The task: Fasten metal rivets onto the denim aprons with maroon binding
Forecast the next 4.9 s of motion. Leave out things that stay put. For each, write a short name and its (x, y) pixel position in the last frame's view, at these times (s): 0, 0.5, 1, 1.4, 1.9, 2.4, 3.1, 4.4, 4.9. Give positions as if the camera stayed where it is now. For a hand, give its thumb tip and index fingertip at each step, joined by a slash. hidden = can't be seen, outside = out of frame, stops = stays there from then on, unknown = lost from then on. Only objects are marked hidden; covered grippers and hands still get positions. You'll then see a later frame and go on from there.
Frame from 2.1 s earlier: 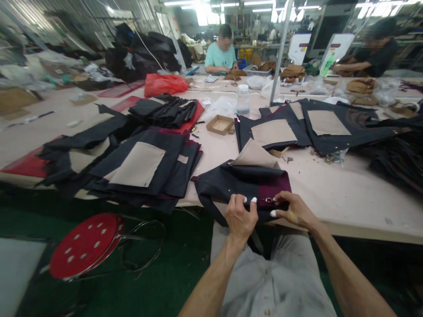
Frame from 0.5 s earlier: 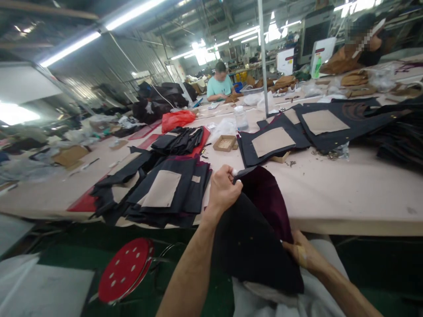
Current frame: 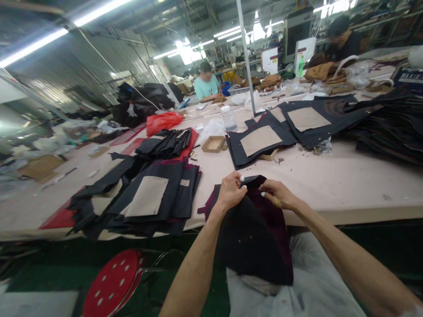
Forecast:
dark denim apron with maroon panel: (252, 231) (252, 228) (249, 225) (249, 225) (248, 226) (247, 225) (241, 218) (247, 224) (246, 224)
left hand: (243, 188)/(243, 182) (251, 213)/(257, 214) (247, 198)/(250, 192) (252, 197)/(253, 194) (253, 194)/(253, 194) (254, 194)/(256, 192) (250, 200)/(255, 197) (251, 204)/(256, 199) (251, 203)/(255, 198)
right hand: (268, 196)/(263, 194) (265, 193)/(260, 192) (266, 194)/(259, 193) (264, 194)/(263, 195) (263, 192)/(265, 194) (265, 192)/(261, 191) (277, 163)/(278, 163) (262, 194)/(260, 194) (261, 193)/(259, 193)

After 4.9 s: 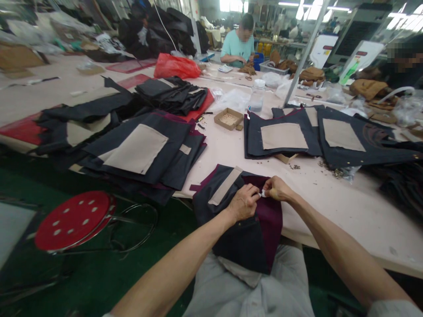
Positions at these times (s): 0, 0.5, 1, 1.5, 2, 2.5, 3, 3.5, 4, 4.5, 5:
dark denim apron with maroon panel: (241, 222) (240, 218) (238, 207) (238, 206) (237, 208) (236, 211) (235, 212) (240, 214) (242, 222) (242, 225) (242, 227)
small metal buckle with tab: hidden hidden hidden hidden hidden hidden hidden (311, 161) (259, 189) stops
left hand: (255, 203)/(261, 199) (253, 200)/(256, 200) (253, 194)/(259, 194) (250, 193)/(258, 192) (250, 194)/(258, 193) (250, 196)/(257, 195) (250, 196)/(256, 196) (250, 200)/(257, 199) (256, 194)/(259, 189) stops
right hand: (268, 195)/(265, 194) (267, 194)/(265, 192) (264, 191)/(265, 188) (307, 162)/(308, 161) (319, 161)/(321, 159) (320, 159)/(324, 159) (320, 161)/(325, 160) (309, 164)/(309, 163) (262, 192)/(262, 189) stops

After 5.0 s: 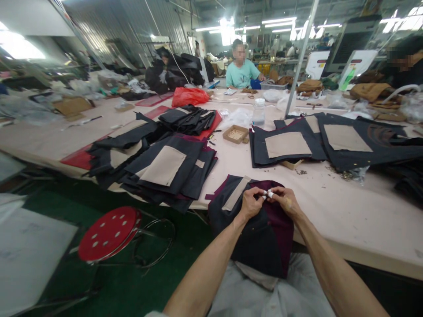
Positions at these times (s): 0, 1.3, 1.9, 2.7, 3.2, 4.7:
left hand: (264, 198)/(267, 195) (264, 194)/(266, 194) (264, 194)/(267, 195) (263, 191)/(265, 192) (256, 194)/(259, 195) (264, 198)/(265, 199)

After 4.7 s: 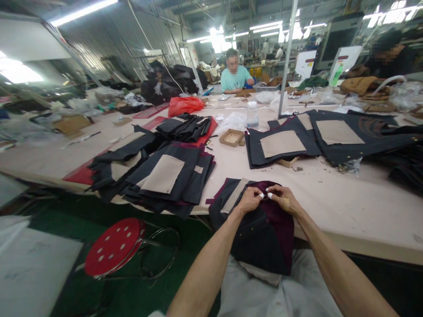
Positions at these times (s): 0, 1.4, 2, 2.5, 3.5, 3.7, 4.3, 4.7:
small metal buckle with tab: (266, 195) (273, 199) (272, 200) (274, 197) (273, 198) (273, 198) (271, 199) (268, 199)
left hand: (262, 197)/(263, 198) (270, 201)/(272, 199) (270, 201)/(270, 201) (268, 198)/(267, 198) (267, 198)/(267, 198) stops
right hand: (271, 195)/(267, 192) (278, 202)/(274, 200) (278, 203)/(274, 200) (280, 201)/(278, 198) (278, 200)/(276, 201) (278, 200)/(276, 201) (274, 201)/(272, 202) (270, 203)/(268, 198)

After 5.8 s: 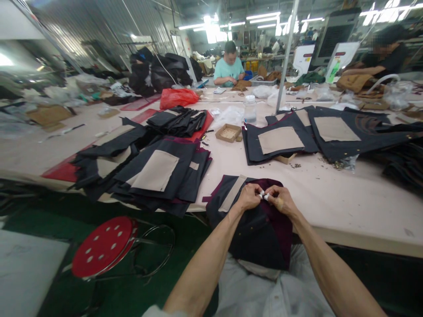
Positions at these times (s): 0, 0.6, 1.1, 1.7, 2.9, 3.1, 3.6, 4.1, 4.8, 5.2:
left hand: (259, 197)/(263, 195) (258, 193)/(258, 189) (257, 192)/(254, 189) (257, 191)/(254, 189) (253, 194)/(260, 192) (253, 197)/(260, 193) (256, 197)/(260, 191) (256, 194)/(256, 195) (260, 193)/(257, 187) (256, 196)/(259, 195)
right hand: (267, 197)/(269, 197) (266, 193)/(263, 192) (262, 198)/(260, 191) (264, 197)/(263, 192) (265, 195)/(265, 195) (265, 195)/(265, 194) (267, 196)/(266, 195) (264, 195)/(264, 195) (264, 193)/(263, 188) (263, 196)/(268, 194)

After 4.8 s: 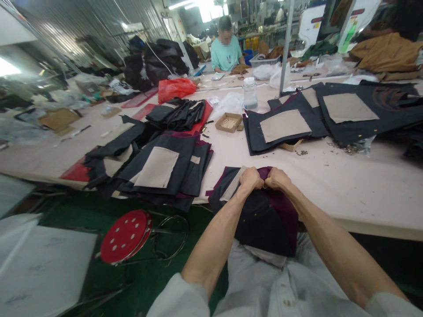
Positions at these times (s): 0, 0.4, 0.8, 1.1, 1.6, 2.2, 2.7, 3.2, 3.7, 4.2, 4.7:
dark denim apron with maroon panel: (256, 211) (257, 214) (254, 209) (252, 205) (251, 204) (255, 211) (254, 211) (254, 211) (254, 207) (254, 212) (254, 219)
left hand: (262, 184)/(258, 178) (257, 187)/(261, 187) (253, 189)/(262, 187) (251, 188)/(259, 186) (251, 187)/(258, 186) (251, 192)/(258, 191) (252, 193)/(257, 193) (251, 193)/(257, 192) (249, 192)/(253, 185) (248, 194)/(251, 184) (227, 204)/(224, 194)
right hand: (267, 184)/(265, 179) (265, 187)/(270, 185) (266, 184)/(269, 182) (302, 156)/(302, 155) (307, 151)/(307, 151) (292, 161)/(292, 161) (263, 189)/(261, 188) (263, 187)/(262, 186) (264, 185)/(262, 181) (270, 175)/(272, 166) (267, 172)/(266, 171)

